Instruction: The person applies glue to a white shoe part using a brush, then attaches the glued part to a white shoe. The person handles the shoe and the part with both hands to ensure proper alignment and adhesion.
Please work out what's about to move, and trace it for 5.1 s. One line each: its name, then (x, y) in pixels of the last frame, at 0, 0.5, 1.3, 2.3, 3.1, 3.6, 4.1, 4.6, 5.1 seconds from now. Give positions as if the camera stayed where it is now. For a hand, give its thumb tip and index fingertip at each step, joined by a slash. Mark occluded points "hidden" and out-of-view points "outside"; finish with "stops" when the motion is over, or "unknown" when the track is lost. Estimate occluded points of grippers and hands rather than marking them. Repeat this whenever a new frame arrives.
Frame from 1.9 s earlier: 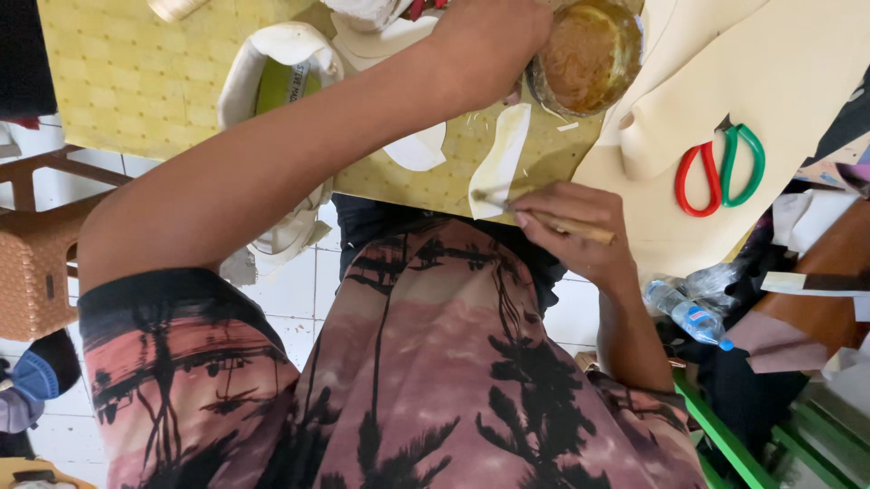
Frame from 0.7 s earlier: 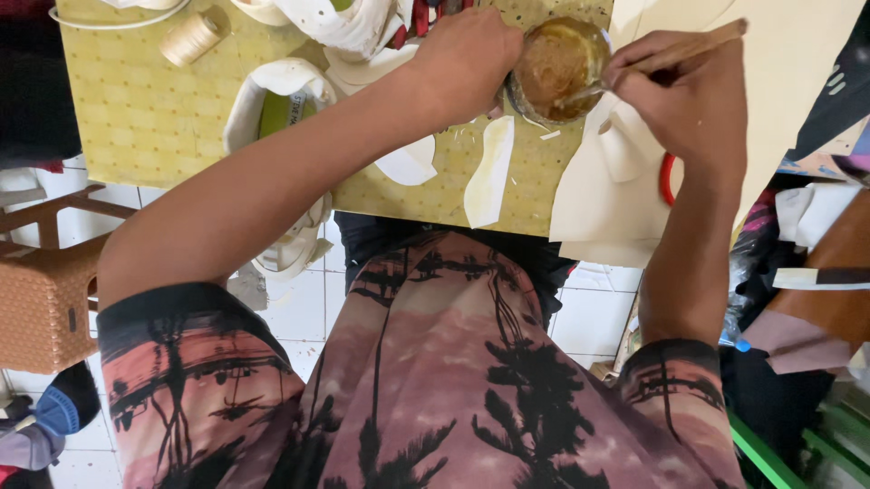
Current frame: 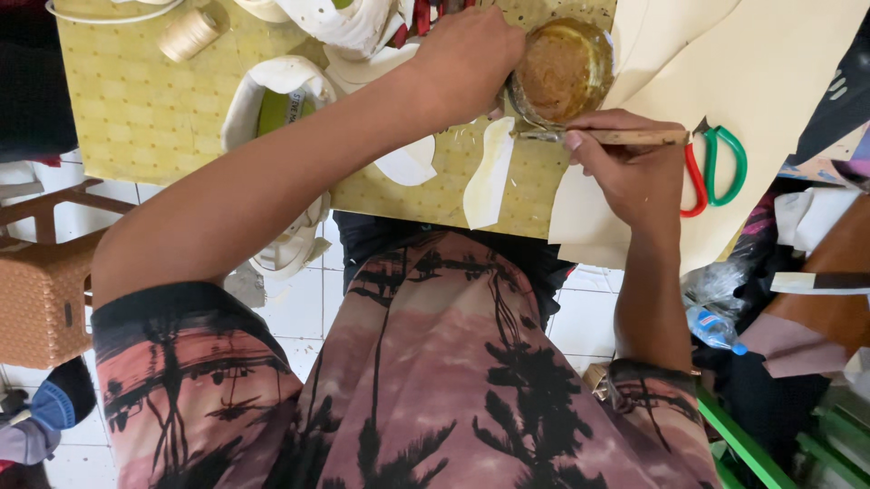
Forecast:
wooden-handled glue brush: (602, 136) (588, 151) (582, 163) (724, 77) (575, 194) (568, 179) (559, 222) (563, 190) (538, 223)
left hand: (486, 114)/(498, 59) (486, 114)/(497, 59) (486, 115)/(494, 60) (485, 113)/(495, 55) (487, 115)/(498, 60) (484, 112)/(495, 67) (484, 112)/(485, 78) (484, 113)/(490, 77) (485, 112)/(490, 70)
right hand: (570, 129)/(569, 127) (556, 145)/(555, 143) (547, 161)/(548, 154) (681, 71)/(674, 69) (539, 196)/(540, 191) (543, 172)/(541, 170) (526, 221)/(524, 221) (539, 180)/(532, 177) (509, 221)/(512, 222)

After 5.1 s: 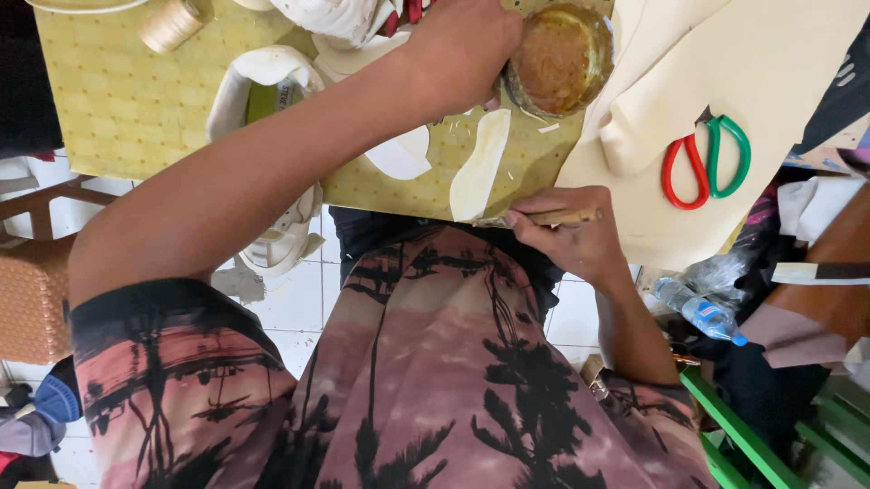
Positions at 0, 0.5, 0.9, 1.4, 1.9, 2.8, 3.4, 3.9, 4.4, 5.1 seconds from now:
wooden-handled glue brush: (536, 219) (629, 167) (654, 89) (693, 111) (578, 160) (575, 169) (514, 215) (515, 230) (656, 95) (635, 151)
left hand: (482, 104)/(486, 59) (483, 103)/(490, 56) (482, 104)/(483, 58) (485, 106)/(483, 57) (484, 104)/(487, 54) (484, 105)/(485, 55) (482, 105)/(486, 57) (480, 104)/(487, 57) (482, 102)/(488, 55) (471, 72)/(480, 64)
right hand: (506, 217)/(508, 217) (585, 158)/(587, 150) (624, 87)/(611, 83) (659, 104)/(643, 114) (545, 153)/(544, 153) (539, 165)/(544, 166) (485, 218)/(479, 208) (485, 238)/(488, 235) (623, 87)/(621, 84) (609, 134)/(604, 136)

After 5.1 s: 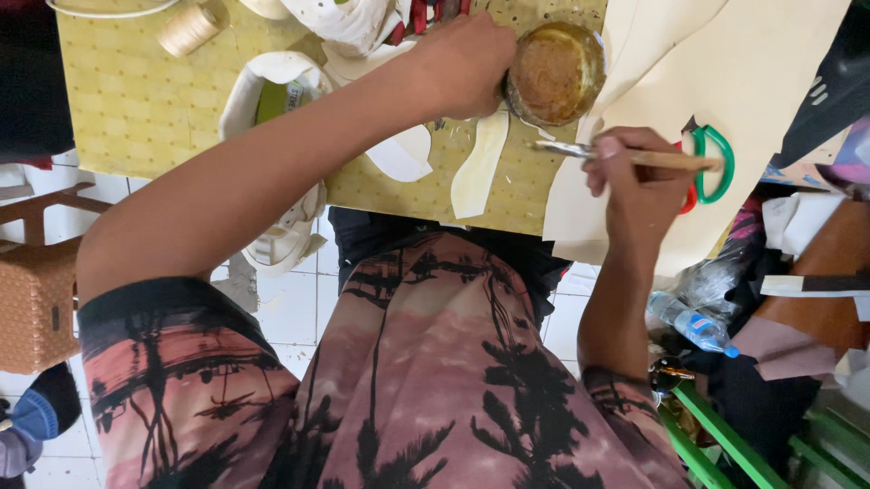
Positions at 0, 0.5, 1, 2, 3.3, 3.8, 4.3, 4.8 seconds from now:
wooden-handled glue brush: (628, 155) (546, 175) (557, 163) (556, 174) (549, 219) (635, 198) (547, 224) (508, 230)
curved white shoe strip: (416, 144) (416, 144) (416, 144) (416, 144) (416, 144) (416, 144) (416, 144) (372, 119)
left hand: (473, 83)/(481, 76) (481, 93)/(485, 72) (484, 104)/(488, 72) (482, 94)/(487, 71) (467, 227)/(465, 210) (470, 233)/(449, 214) (422, 181)/(416, 164) (421, 168)/(412, 166)
right hand: (604, 140)/(599, 142) (524, 157)/(521, 162) (536, 145)/(534, 145) (537, 157)/(535, 159) (529, 203)/(527, 203) (621, 181)/(627, 168) (483, 237)/(493, 237) (478, 242)/(474, 237)

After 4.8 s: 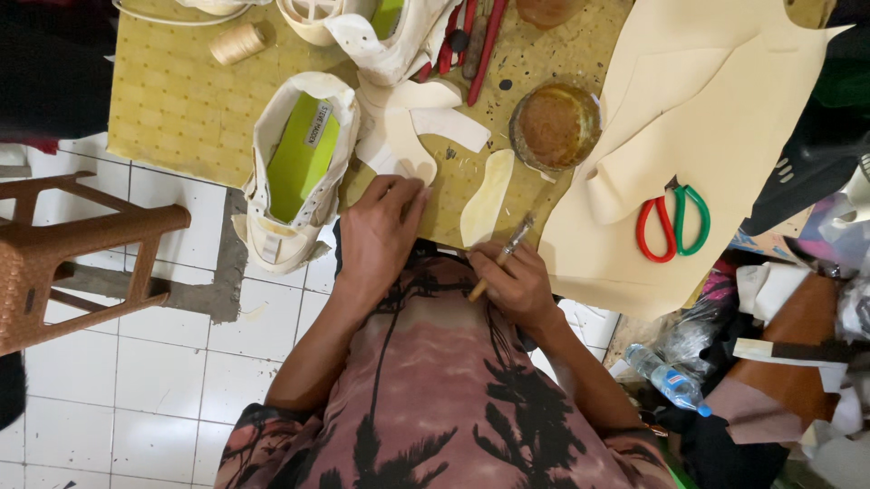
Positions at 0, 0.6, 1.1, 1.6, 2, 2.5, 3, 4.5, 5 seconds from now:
wooden-handled glue brush: (502, 257) (500, 256) (618, 92) (394, 37) (445, 41) (573, 66) (628, 183) (632, 113) (666, 158)
curved white shoe strip: (488, 197) (488, 199) (482, 128) (411, 74) (351, 29) (384, 40) stops
curved white shoe strip: (402, 133) (380, 123) (334, 151) (404, 215) (437, 224) (473, 212) (479, 191) (467, 234) (470, 210)
left hand: (428, 190)/(420, 188) (409, 178)/(408, 172) (357, 207)/(363, 193) (423, 250)/(421, 235) (451, 256)/(448, 246) (469, 227)/(467, 220) (465, 238)/(470, 207) (533, 172)/(529, 96) (449, 209)/(462, 190)
right hand: (473, 265)/(470, 260) (467, 264)/(470, 263) (526, 109)/(559, 127) (371, 7)/(371, 44) (417, 61)/(430, 87) (520, 84)/(528, 79) (629, 168)/(615, 161) (617, 131)/(600, 126) (679, 129)/(651, 154)

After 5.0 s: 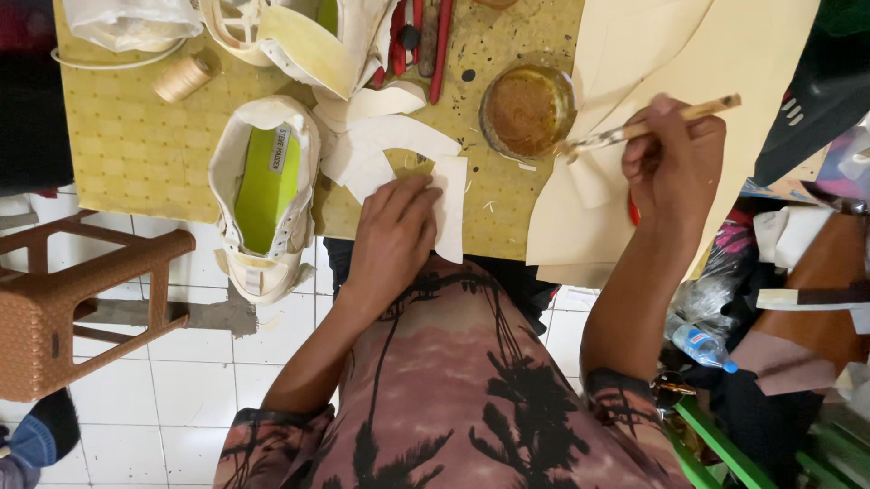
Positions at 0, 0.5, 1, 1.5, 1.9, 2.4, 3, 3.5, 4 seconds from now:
wooden-handled glue brush: (650, 126) (641, 168) (538, 180) (525, 190) (520, 189) (517, 209) (518, 211) (534, 220) (529, 210)
left hand: (428, 210)/(438, 189) (431, 171)/(447, 155) (455, 151)/(448, 149) (454, 150)/(447, 148) (454, 151)/(446, 148) (454, 151)/(446, 147) (454, 150)/(455, 146) stops
right hand: (660, 93)/(633, 123) (681, 141)/(642, 157) (525, 171)/(523, 170) (510, 186)/(508, 180) (505, 186)/(502, 186) (498, 202)/(495, 203) (501, 204)/(499, 203) (508, 215)/(508, 216) (507, 215)/(504, 213)

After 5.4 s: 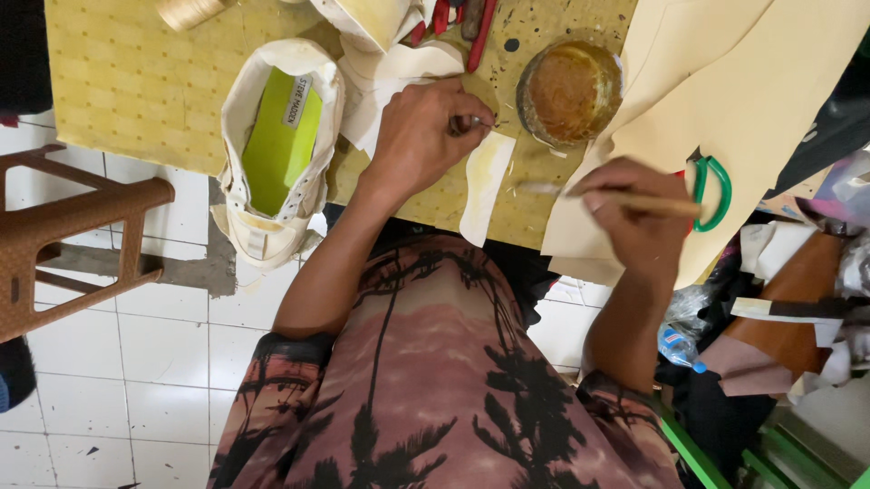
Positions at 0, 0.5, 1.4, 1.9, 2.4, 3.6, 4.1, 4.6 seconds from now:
wooden-handled glue brush: (609, 198) (642, 105) (578, 168) (550, 162) (576, 157) (573, 161) (557, 179) (550, 170)
left hand: (483, 126)/(493, 125) (477, 125)/(490, 120) (460, 181)/(470, 169) (458, 174)/(472, 162) (458, 173)/(473, 162) (461, 172)/(471, 166) (462, 172)/(459, 152) (464, 171)/(458, 154)
right hand: (583, 192)/(581, 188) (622, 112)/(614, 107) (552, 157)/(557, 150) (532, 152)/(533, 149) (542, 142)/(542, 144) (548, 154)/(552, 154) (542, 159)/(544, 166) (532, 154)/(528, 159)

